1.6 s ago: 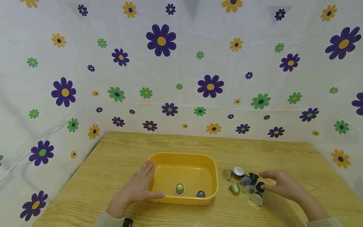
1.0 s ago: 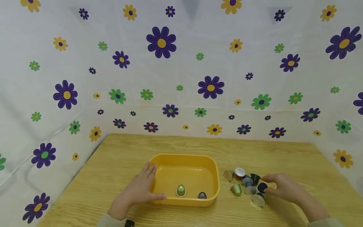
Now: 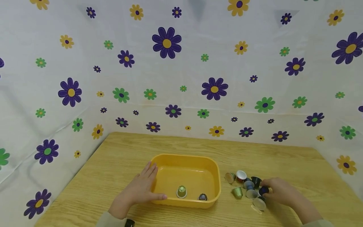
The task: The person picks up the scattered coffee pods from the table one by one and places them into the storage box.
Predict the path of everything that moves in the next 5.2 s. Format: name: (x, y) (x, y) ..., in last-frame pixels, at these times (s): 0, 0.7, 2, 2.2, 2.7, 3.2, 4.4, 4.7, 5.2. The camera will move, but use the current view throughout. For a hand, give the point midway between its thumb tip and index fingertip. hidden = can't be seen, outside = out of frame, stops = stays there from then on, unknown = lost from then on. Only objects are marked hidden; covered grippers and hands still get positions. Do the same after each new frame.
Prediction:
purple coffee pod: (264, 190) (265, 192) (257, 178) (253, 176) (237, 172) (218, 168) (202, 168) (204, 175) (204, 175)
right hand: (251, 187) (251, 190) (243, 175) (239, 173) (225, 169) (207, 165) (193, 165) (194, 165) (198, 167)

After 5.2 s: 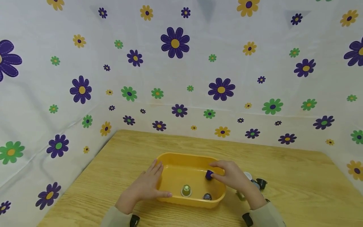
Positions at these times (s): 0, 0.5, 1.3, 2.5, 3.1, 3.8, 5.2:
right hand: (203, 167) (213, 170) (236, 176) (249, 178) (249, 180) (248, 180) (250, 176)

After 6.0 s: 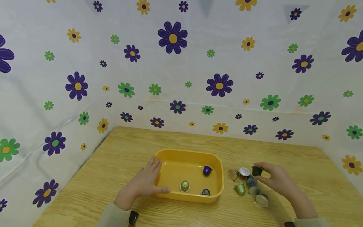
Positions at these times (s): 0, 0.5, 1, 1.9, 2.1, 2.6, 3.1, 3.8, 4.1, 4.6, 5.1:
dark green-black coffee pod: (257, 171) (254, 171) (249, 170) (236, 169) (233, 169) (224, 170) (216, 170) (205, 169) (201, 168) (198, 169) (199, 170)
right hand: (244, 168) (242, 167) (237, 167) (225, 165) (222, 166) (213, 166) (206, 167) (196, 165) (192, 165) stops

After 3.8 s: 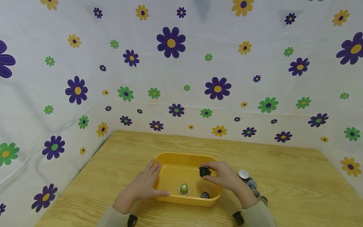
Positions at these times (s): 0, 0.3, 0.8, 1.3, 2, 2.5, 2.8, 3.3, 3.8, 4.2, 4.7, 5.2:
dark green-black coffee pod: (204, 172) (200, 171) (198, 172) (198, 173) (198, 173) (199, 174) (197, 189) stops
right hand: (195, 168) (191, 168) (189, 169) (189, 170) (189, 170) (190, 169) (190, 169) (195, 172) (207, 173) (215, 174) (226, 177) (234, 178)

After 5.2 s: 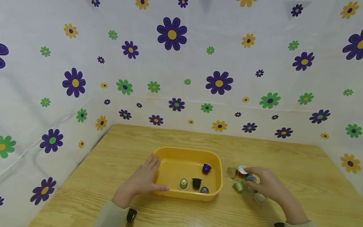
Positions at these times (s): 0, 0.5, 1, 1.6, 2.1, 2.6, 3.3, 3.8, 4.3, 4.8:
dark gray coffee pod with silver lid: (251, 189) (251, 189) (251, 189) (253, 187) (254, 189) (253, 191) (251, 185) (250, 180) (246, 176) (231, 168)
right hand: (234, 173) (237, 177) (238, 178) (237, 183) (239, 186) (238, 187) (235, 180) (234, 175) (230, 172) (218, 164)

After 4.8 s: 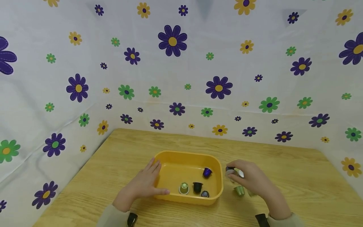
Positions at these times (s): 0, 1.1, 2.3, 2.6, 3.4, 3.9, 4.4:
dark gray coffee pod with silver lid: (231, 172) (199, 164) (193, 160) (192, 174) stops
right hand: (218, 168) (190, 162) (184, 159) (185, 158) (194, 160) (206, 164) (217, 167)

